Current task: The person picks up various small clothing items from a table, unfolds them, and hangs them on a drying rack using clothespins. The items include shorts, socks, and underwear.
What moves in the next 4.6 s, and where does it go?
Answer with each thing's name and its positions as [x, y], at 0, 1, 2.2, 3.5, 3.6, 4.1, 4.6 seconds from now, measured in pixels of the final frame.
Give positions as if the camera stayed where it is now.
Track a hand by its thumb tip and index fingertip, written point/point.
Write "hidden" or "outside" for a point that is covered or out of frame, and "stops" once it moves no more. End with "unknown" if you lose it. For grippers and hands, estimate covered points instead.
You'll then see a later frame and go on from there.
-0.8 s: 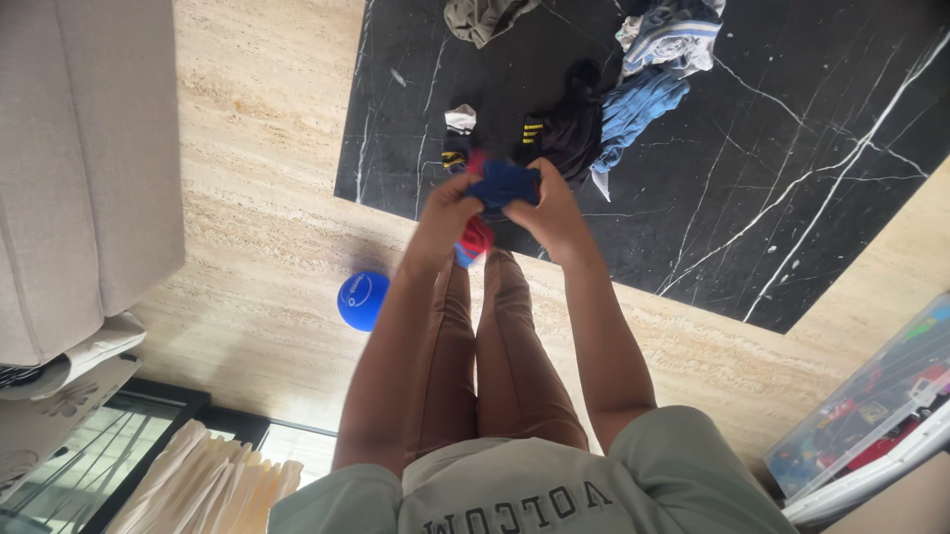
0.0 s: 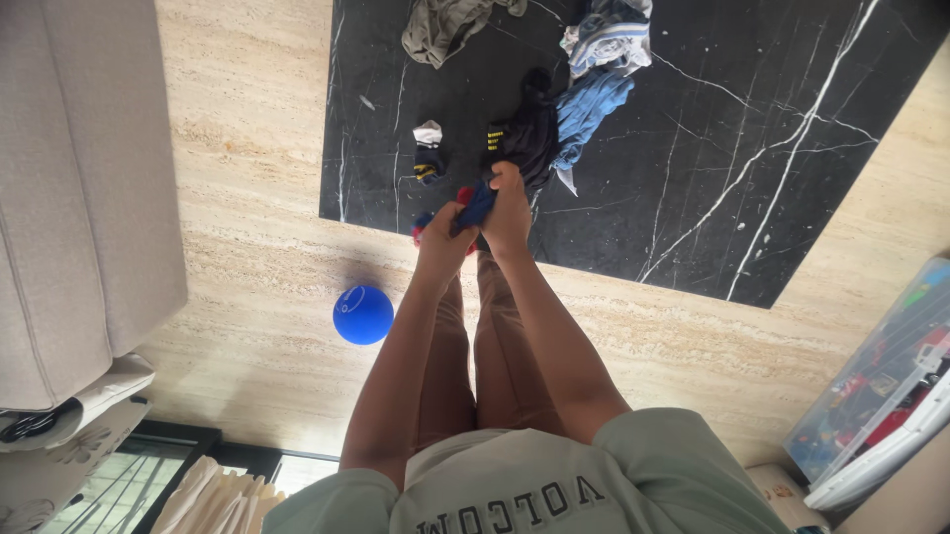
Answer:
red and blue sock: [469, 211] [480, 296] [478, 166] [435, 198] [436, 207] [484, 109] [414, 160]
black sock with white cuff and yellow marks: hidden hidden hidden hidden outside [538, 60] [458, 95]
left hand: [475, 231]/[476, 217] [498, 229]/[501, 247] [473, 155]/[480, 166] [432, 184]/[429, 163] [433, 187]/[435, 165] [496, 85]/[475, 63] [388, 110]/[410, 122]
right hand: [484, 202]/[493, 183] [493, 297]/[483, 297] unknown

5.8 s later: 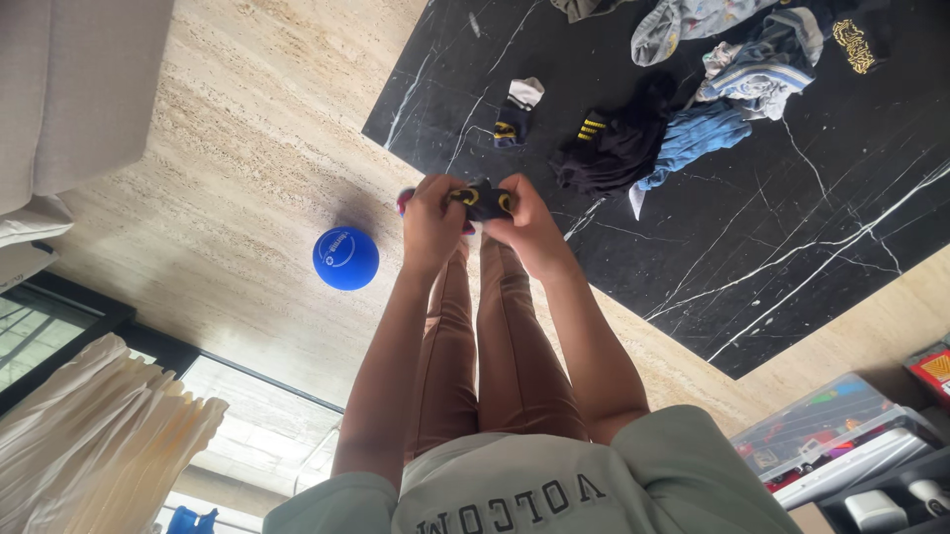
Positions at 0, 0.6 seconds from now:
red and blue sock: [407, 203] [379, 225]
black sock with white cuff and yellow marks: [481, 202] [448, 232]
left hand: [459, 205]/[467, 191] [438, 225]/[446, 201]
right hand: [493, 213]/[499, 195] [470, 244]/[464, 231]

